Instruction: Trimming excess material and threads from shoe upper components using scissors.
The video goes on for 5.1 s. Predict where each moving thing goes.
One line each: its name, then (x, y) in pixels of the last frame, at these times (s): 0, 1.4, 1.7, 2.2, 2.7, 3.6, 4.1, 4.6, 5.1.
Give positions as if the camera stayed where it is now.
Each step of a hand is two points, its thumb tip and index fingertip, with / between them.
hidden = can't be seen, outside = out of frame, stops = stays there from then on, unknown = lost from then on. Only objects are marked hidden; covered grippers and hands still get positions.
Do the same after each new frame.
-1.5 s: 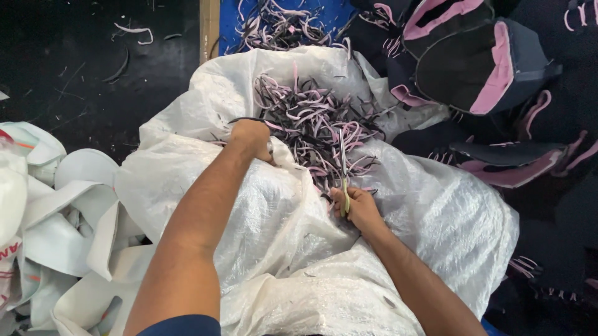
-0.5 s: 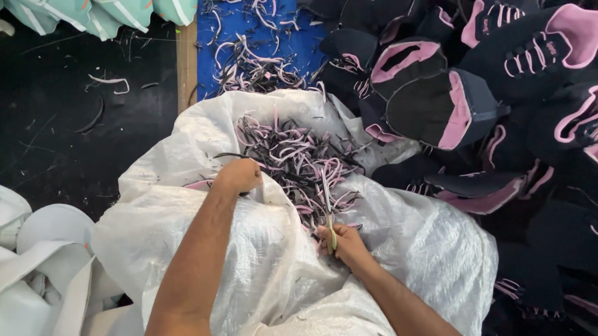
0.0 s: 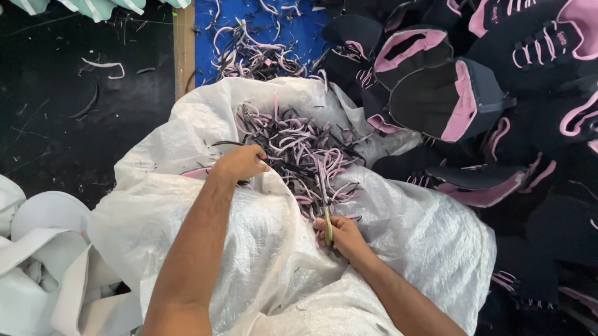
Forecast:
scissors with yellow-green handles: (325, 205) (351, 82) (339, 135) (346, 84) (318, 181) (315, 192) (318, 182) (323, 182) (319, 179)
navy shoe upper with pink lining: (353, 38) (353, 38) (353, 38) (353, 38) (285, 101) (301, 140) (286, 166) (290, 166) (272, 152)
left hand: (267, 171)/(262, 159) (269, 170)/(265, 158) (269, 170)/(264, 158) (270, 174)/(265, 161) (253, 125)/(269, 134) (277, 162)/(272, 138) (268, 144)/(277, 142) (281, 165)/(290, 150) (275, 155)/(285, 152)
right hand: (318, 221)/(316, 230) (346, 85)/(337, 98) (335, 146)/(331, 154) (346, 85)/(333, 108) (313, 196)/(313, 189) (309, 213)/(322, 204) (316, 204)/(327, 196) (318, 206)/(327, 197) (318, 207)/(333, 189)

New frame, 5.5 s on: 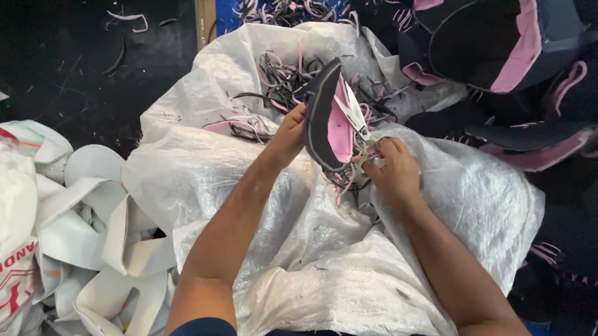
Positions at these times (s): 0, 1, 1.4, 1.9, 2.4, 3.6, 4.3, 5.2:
scissors with yellow-green handles: (362, 131) (397, 127) (421, 118) outside outside outside (372, 109) (354, 160)
navy shoe upper with pink lining: (328, 116) (348, 108) (375, 135) hidden hidden hidden hidden hidden
navy shoe upper with pink lining: hidden hidden hidden hidden hidden hidden (327, 74) (314, 86)
left hand: (316, 111)/(324, 114) (316, 126)/(314, 113) (328, 132)/(327, 130) (335, 149)/(330, 133) (340, 154)/(335, 139) (340, 155)/(335, 138) (302, 91)/(298, 80) (288, 93)/(293, 86)
right hand: (363, 163)/(375, 149) (372, 153)/(377, 139) (395, 140)/(401, 137) outside/(593, 106) outside/(385, 20) outside (387, 137)/(387, 120) (349, 194)/(367, 172)

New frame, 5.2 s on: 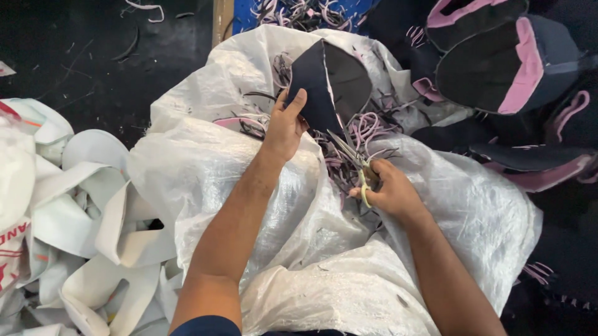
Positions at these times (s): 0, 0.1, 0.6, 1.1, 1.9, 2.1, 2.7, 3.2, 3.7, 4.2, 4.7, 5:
scissors with yellow-green handles: (358, 162) (358, 161) (364, 154) (373, 154) (375, 156) (380, 149) (391, 145) (390, 147) (386, 145) (442, 136) (423, 138) (396, 145)
navy shoe upper with pink lining: (327, 88) (337, 91) (344, 91) (355, 106) (356, 103) (356, 105) (357, 83) (349, 92) (275, 65) (362, 142) (358, 141) (347, 139)
left hand: (302, 91)/(307, 86) (307, 94)/(312, 88) (314, 98)/(320, 83) (339, 123)/(341, 107) (344, 135)/(347, 114) (346, 143)/(347, 124) (319, 118)/(319, 122) (316, 106)/(313, 98) (293, 101)/(281, 86) (318, 124)/(335, 110) (315, 112)/(329, 102) (346, 134)/(332, 106)
right hand: (350, 194)/(369, 176) (352, 194)/(370, 175) (358, 182)/(367, 179) (359, 179)/(368, 173) (361, 175)/(367, 173) (366, 168)/(377, 174) (374, 160)/(375, 164) (375, 160)/(375, 165) (368, 162)/(370, 165) (409, 153)/(400, 139) (394, 156)/(394, 144) (371, 168)/(375, 165)

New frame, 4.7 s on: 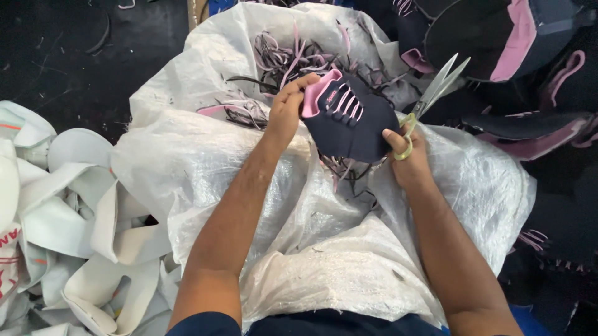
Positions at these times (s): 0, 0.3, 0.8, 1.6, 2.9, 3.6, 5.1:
scissors with yellow-green handles: (417, 111) (389, 121) (368, 151) (374, 142) (362, 142) (357, 140) (355, 144)
navy shoe upper with pink lining: (350, 119) (340, 118) (335, 109) (330, 100) (529, 183) stops
left hand: (302, 91)/(316, 80) (335, 113)/(319, 84) (317, 100)/(304, 72) (316, 92)/(300, 74) (299, 131)/(291, 117) (316, 130)/(311, 113) (317, 129)/(306, 127)
right hand: (387, 132)/(387, 119) (365, 146)/(369, 142) (370, 179)/(352, 173) (363, 161)/(368, 167) (354, 155)/(365, 159) (352, 159)/(366, 158) (352, 162)/(366, 161)

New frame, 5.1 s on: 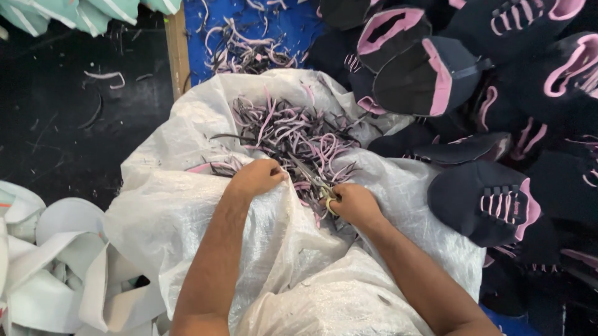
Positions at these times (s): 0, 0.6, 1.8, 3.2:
scissors with yellow-green handles: (323, 187) (320, 184) (314, 174) (316, 186)
left hand: (286, 177)/(277, 177) (287, 176)/(278, 175) (326, 238)/(329, 219) (348, 247)/(345, 203)

